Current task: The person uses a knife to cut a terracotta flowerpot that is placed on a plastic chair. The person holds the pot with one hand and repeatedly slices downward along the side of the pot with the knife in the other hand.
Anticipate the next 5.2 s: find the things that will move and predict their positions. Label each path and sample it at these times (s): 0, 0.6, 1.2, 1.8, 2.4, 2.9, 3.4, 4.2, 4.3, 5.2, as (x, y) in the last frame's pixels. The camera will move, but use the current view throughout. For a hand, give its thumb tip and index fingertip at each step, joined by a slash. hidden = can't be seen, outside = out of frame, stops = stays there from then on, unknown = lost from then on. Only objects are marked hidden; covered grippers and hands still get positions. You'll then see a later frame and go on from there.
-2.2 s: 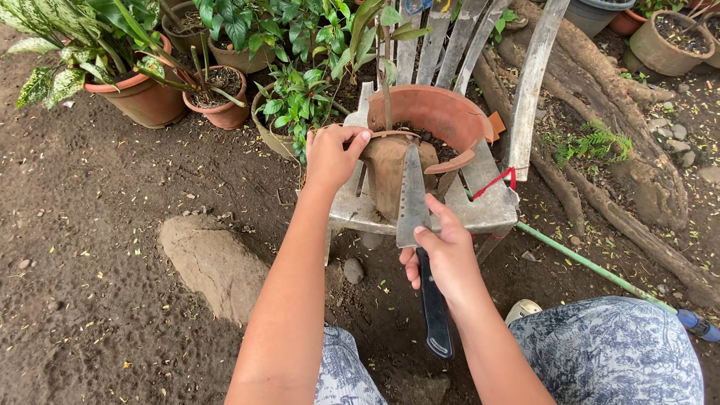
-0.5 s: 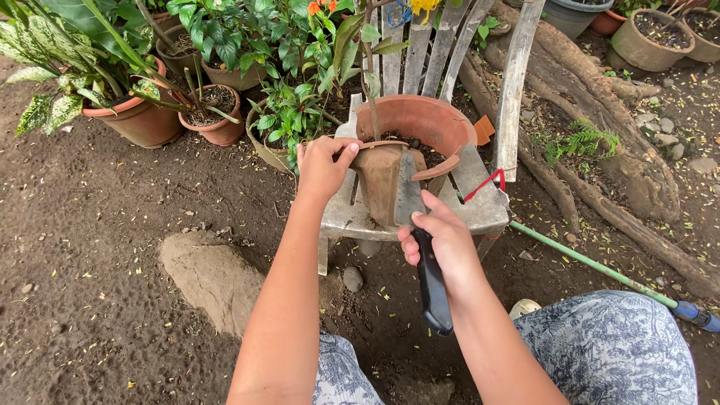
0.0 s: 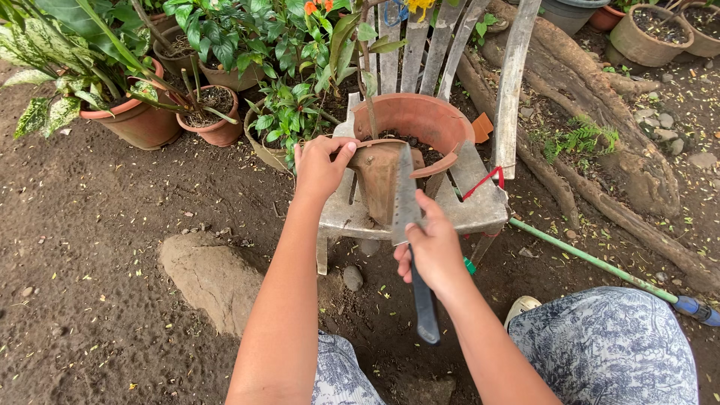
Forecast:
black-handled kitchen knife: (409, 236) (408, 240) (403, 233) (372, 251) (384, 242) (371, 242) (402, 243) (384, 249) (396, 249) (379, 245)
right hand: (409, 225)/(418, 192) (407, 230)/(409, 194) (402, 224)/(411, 190) (367, 243)/(365, 205) (384, 243)/(386, 216) (366, 237)/(369, 204) (398, 243)/(400, 208) (383, 256)/(389, 218) (396, 254)/(404, 216) (378, 250)/(384, 212)

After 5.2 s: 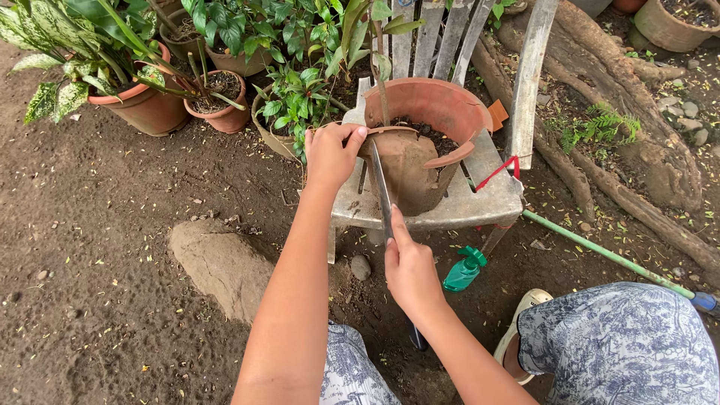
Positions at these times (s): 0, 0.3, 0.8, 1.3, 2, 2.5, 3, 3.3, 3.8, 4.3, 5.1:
black-handled kitchen knife: (391, 236) (405, 239) (389, 235) (407, 235) (415, 236) (404, 237) (414, 236) (416, 230) (395, 232) (419, 238) (425, 236)
right hand: (390, 241)/(396, 202) (402, 234)/(405, 198) (385, 239)/(391, 200) (405, 236)/(412, 196) (411, 224)/(406, 186) (403, 228)/(399, 194) (413, 223)/(410, 189) (414, 215)/(406, 189) (396, 219)/(387, 187) (415, 240)/(414, 202) (426, 249)/(423, 207)

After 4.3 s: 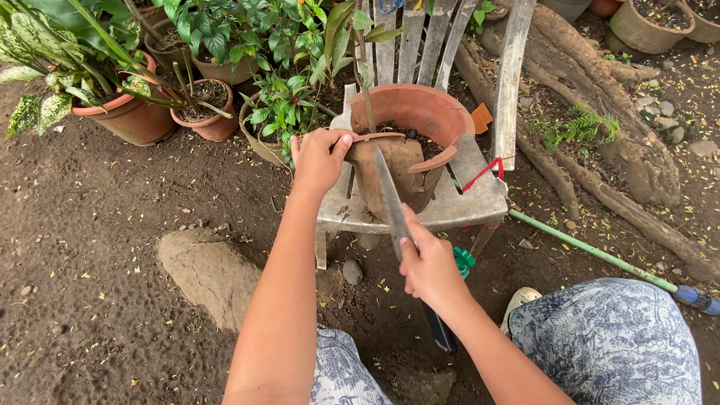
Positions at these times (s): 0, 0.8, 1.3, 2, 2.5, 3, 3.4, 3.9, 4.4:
black-handled kitchen knife: (407, 244) (413, 242) (420, 241) (445, 221) (448, 209) (451, 221) (448, 210) (444, 222) (447, 206)
right hand: (403, 246)/(401, 208) (414, 255)/(410, 213) (422, 253)/(418, 212) (464, 245)/(439, 213) (469, 235)/(444, 201) (467, 240)/(439, 210) (467, 236)/(441, 202) (466, 247)/(434, 212) (467, 231)/(441, 195)

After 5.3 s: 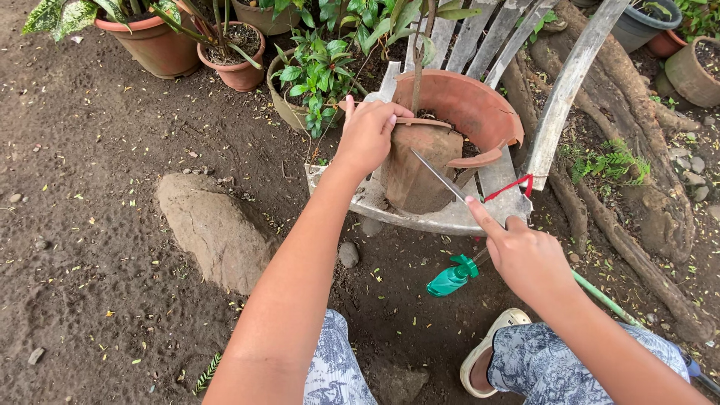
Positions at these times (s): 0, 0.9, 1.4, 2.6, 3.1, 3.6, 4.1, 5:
black-handled kitchen knife: (475, 210) (465, 219) (466, 208) (455, 203) (445, 210) (439, 221) (446, 218) (452, 218)
right hand: (491, 241)/(472, 200) (480, 245)/(454, 205) (484, 236)/(462, 196) (486, 244)/(453, 187) (476, 250)/(446, 192) (469, 257)/(435, 202) (471, 255)/(450, 208) (469, 246)/(446, 205)

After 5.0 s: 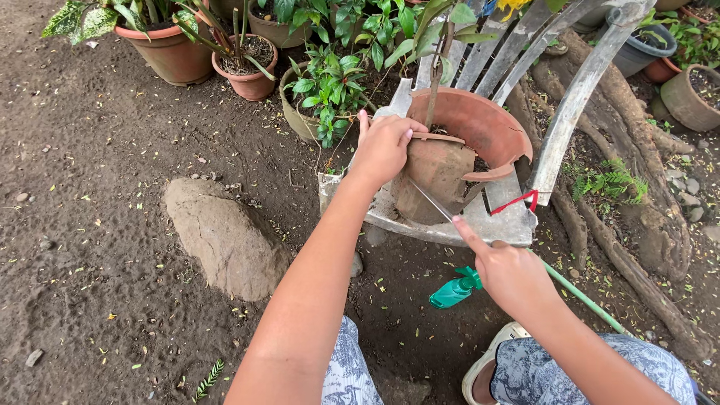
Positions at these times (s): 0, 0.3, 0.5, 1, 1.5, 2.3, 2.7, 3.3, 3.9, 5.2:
black-handled kitchen knife: (462, 230) (462, 231) (477, 215) (467, 221) (463, 223) (473, 212) (471, 223) (480, 229) (473, 234) (470, 236)
right hand: (479, 257)/(457, 216) (475, 256)/(458, 219) (487, 244)/(474, 205) (478, 251)/(463, 211) (475, 253)/(457, 213) (481, 239)/(470, 198) (479, 251)/(470, 210) (489, 257)/(477, 217) (483, 265)/(471, 222) (480, 271)/(469, 225)

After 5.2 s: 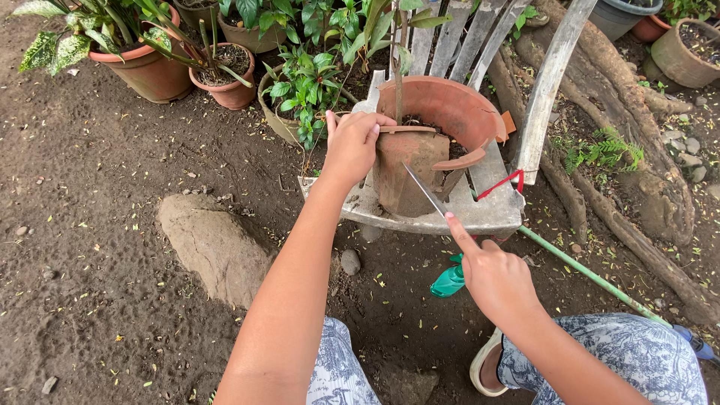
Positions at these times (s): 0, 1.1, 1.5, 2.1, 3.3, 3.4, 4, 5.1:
black-handled kitchen knife: (454, 225) (453, 222) (452, 234) (461, 228) (450, 244) (447, 246) stops
left hand: (376, 126)/(392, 124) (376, 126)/(391, 125) (377, 126)/(392, 124) (378, 126)/(391, 125) (378, 126)/(393, 125) (377, 125)/(393, 125) (367, 133)/(359, 111) (356, 203)/(362, 199)
right hand: (469, 260)/(452, 214) (471, 255)/(451, 212) (471, 266)/(450, 224) (478, 260)/(459, 219) (468, 272)/(447, 231) (464, 277)/(443, 236) (455, 272)/(441, 226) (455, 274)/(441, 240)

